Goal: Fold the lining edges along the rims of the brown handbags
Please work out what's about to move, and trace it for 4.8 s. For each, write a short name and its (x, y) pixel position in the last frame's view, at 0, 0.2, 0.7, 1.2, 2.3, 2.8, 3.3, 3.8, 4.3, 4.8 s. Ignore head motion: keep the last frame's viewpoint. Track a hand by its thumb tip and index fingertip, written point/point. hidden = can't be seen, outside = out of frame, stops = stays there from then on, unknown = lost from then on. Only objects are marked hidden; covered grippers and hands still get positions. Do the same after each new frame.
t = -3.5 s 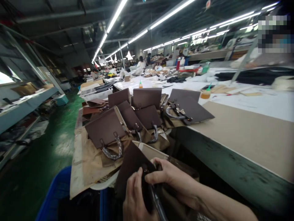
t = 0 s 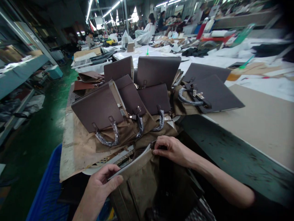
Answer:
brown handbag with olive lining: (149, 187) (149, 185) (150, 183) (149, 183) (141, 184) (148, 181) (146, 180) (150, 160) (156, 175) (158, 202)
left hand: (122, 175)/(120, 173) (121, 175)/(120, 172) (118, 174)/(117, 171) (120, 177)/(120, 175) (146, 149)/(144, 155) (145, 151)/(141, 156) (148, 150)/(143, 155) (150, 146)/(148, 150) (152, 158)/(156, 155) (125, 174)/(143, 155)
right hand: (153, 152)/(157, 153) (152, 151)/(156, 152) (155, 152)/(158, 153) (150, 148)/(153, 150) (147, 148)/(150, 150) (154, 148)/(156, 149) (155, 147)/(155, 146) (161, 145)/(157, 141) unknown

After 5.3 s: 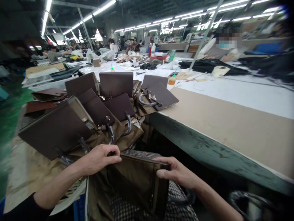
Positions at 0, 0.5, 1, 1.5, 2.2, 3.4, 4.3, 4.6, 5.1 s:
brown handbag with olive lining: (131, 184) (130, 177) (132, 177) (134, 178) (130, 180) (127, 182) (126, 186) (123, 184) (119, 184)
left hand: (121, 158)/(117, 160) (120, 155)/(116, 158) (121, 153)/(117, 157) (121, 152)/(118, 156) (121, 160)/(115, 162) (117, 155)/(113, 158) (116, 158)/(111, 158) (110, 162)/(110, 157) (107, 159)/(109, 161)
right hand: (158, 174)/(149, 165) (153, 158)/(145, 159) (153, 157)/(148, 160) (152, 158)/(145, 155) (134, 156)/(135, 156) (123, 156)/(126, 158) (126, 159)/(126, 158) (120, 158)/(119, 158) (120, 157)/(116, 156)

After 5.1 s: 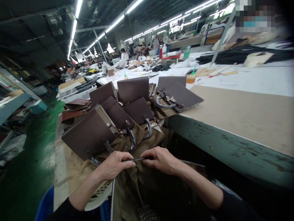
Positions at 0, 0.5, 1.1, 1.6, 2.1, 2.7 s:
brown handbag with olive lining: (149, 190) (151, 193) (149, 195) (154, 193) (164, 171) (151, 171)
left hand: (134, 164)/(136, 166) (134, 165)/(135, 166) (134, 171)/(132, 163) (135, 167)/(132, 160) (132, 167)/(131, 160) (135, 166)/(135, 161)
right hand: (146, 162)/(141, 161) (144, 167)/(140, 161) (137, 166)/(138, 165) (140, 164)/(139, 162) stops

